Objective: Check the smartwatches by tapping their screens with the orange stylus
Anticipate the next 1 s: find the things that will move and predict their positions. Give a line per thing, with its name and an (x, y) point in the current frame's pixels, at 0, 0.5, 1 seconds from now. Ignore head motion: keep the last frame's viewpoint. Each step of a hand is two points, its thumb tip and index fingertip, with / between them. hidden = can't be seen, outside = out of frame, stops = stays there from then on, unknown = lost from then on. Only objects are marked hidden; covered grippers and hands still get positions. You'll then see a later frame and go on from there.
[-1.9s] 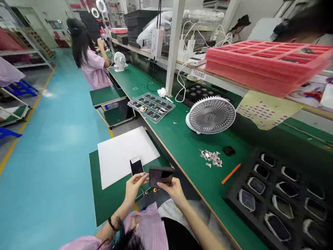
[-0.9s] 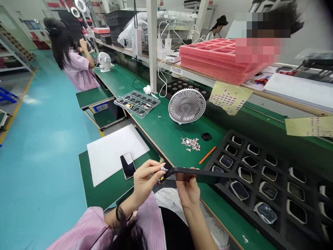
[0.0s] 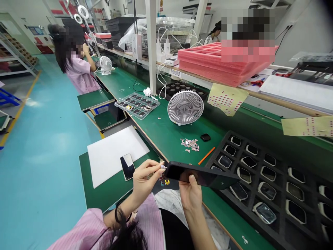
black smartphone: (200, 176) (194, 173) (198, 172)
white charging cable: (163, 167) (170, 171) (168, 168)
left hand: (163, 170)/(166, 165) (169, 173)/(174, 171) (169, 167)/(175, 169)

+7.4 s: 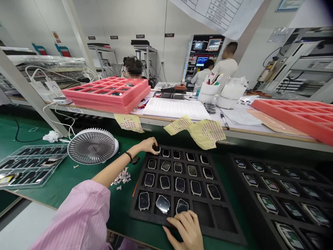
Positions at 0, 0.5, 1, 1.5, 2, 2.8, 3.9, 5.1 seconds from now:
stack of smartwatches: (156, 148) (166, 153) (177, 152) (178, 153) (195, 155) (186, 189) (157, 198) (158, 198)
left hand: (158, 154)/(157, 147) (164, 158)/(172, 150) (175, 156)/(180, 151) (177, 159)/(181, 153) (192, 161)/(195, 158) (186, 195)/(194, 183) (73, 144)/(80, 143) (128, 178)/(130, 181)
right hand: (168, 223)/(168, 221) (170, 227)/(168, 225) (171, 230)/(169, 225) (173, 228)/(169, 224) (174, 227)/(169, 223) (190, 196)/(195, 179) (159, 188)/(157, 177) (162, 189)/(156, 179)

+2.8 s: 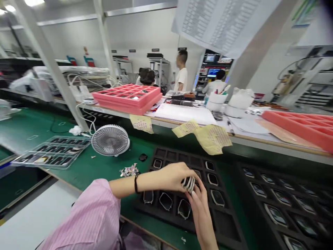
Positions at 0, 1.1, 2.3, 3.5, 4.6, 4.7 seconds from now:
stack of smartwatches: (189, 184) (161, 189) (162, 188) (157, 210) (162, 216) (161, 211)
left hand: (188, 189)/(196, 179) (96, 135)/(100, 136) (135, 172)/(137, 174) (149, 195)/(155, 200) (127, 183)/(131, 181) (129, 181)/(133, 177)
right hand: (192, 190)/(197, 177) (164, 180)/(162, 173) (166, 181)/(162, 173) (155, 215)/(159, 194) (165, 208)/(165, 188) (165, 204)/(165, 185)

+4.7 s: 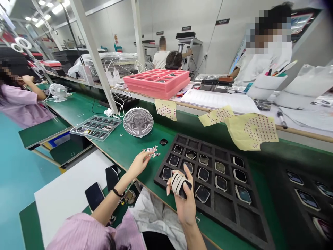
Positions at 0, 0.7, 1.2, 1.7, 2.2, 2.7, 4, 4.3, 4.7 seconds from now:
stack of smartwatches: (181, 185) (181, 176) (185, 171) (188, 173) (184, 170) (183, 170) (181, 166) (179, 170) (175, 169)
left hand: (151, 157)/(155, 155) (173, 167)/(176, 163) (176, 165)/(181, 162) (177, 167)/(184, 163) (174, 165)/(182, 162) (158, 154)/(159, 154) (175, 164)/(173, 167) (172, 170)/(174, 168) (170, 169)/(172, 168)
right hand: (186, 180)/(186, 166) (183, 177)/(193, 163) (186, 173)/(196, 161) (188, 173)/(199, 162) (185, 168)/(193, 159) (186, 167)/(191, 156) (180, 168)/(186, 155) (177, 175)/(180, 158) (173, 172)/(178, 156)

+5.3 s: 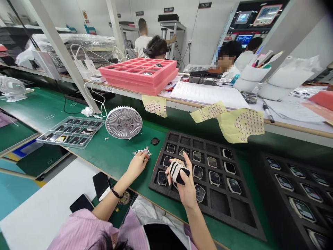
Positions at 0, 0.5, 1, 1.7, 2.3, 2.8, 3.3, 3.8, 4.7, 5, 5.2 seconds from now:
stack of smartwatches: (178, 172) (180, 170) (184, 169) (191, 158) (187, 153) (188, 158) (197, 150) (191, 154) stops
silver-edged smartwatch: hidden hidden hidden hidden hidden hidden (172, 140) (175, 148) (180, 150) stops
left hand: (147, 160)/(150, 161) (178, 164)/(179, 163) (178, 168)/(181, 166) (190, 166)/(198, 150) (192, 160)/(191, 147) (193, 166)/(194, 152) (178, 137)/(176, 136) (177, 145)/(180, 141) (180, 149)/(190, 147) stops
right hand: (181, 169)/(184, 153) (181, 167)/(187, 155) (184, 168)/(191, 156) (188, 153)/(194, 138) (188, 155)/(184, 146) (185, 160)/(184, 155) (193, 147)/(191, 144) (187, 151)/(186, 148) stops

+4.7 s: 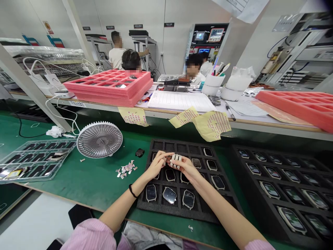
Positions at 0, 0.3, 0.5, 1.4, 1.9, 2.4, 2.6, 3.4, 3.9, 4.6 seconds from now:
stack of smartwatches: (176, 162) (176, 162) (176, 162) (177, 160) (178, 157) (177, 148) (181, 147) hidden hidden hidden
silver-edged smartwatch: (165, 159) (165, 159) (166, 159) (165, 159) (162, 156) (164, 144) hidden hidden hidden hidden
left hand: (165, 158)/(174, 154) (165, 158)/(174, 155) (165, 158)/(174, 155) (164, 157)/(172, 153) (161, 154)/(169, 149) (167, 148)/(172, 138) (181, 155)/(185, 142) (174, 149)/(176, 142) (164, 145)/(168, 138) (208, 153)/(212, 150)
right hand: (171, 161)/(171, 157) (171, 161)/(171, 158) (171, 161)/(170, 158) (173, 159)/(172, 155) (174, 157)/(174, 152) (172, 146)/(173, 144) (177, 145)/(177, 145) (189, 145)/(187, 141) (179, 154)/(179, 144) (172, 172)/(169, 162)

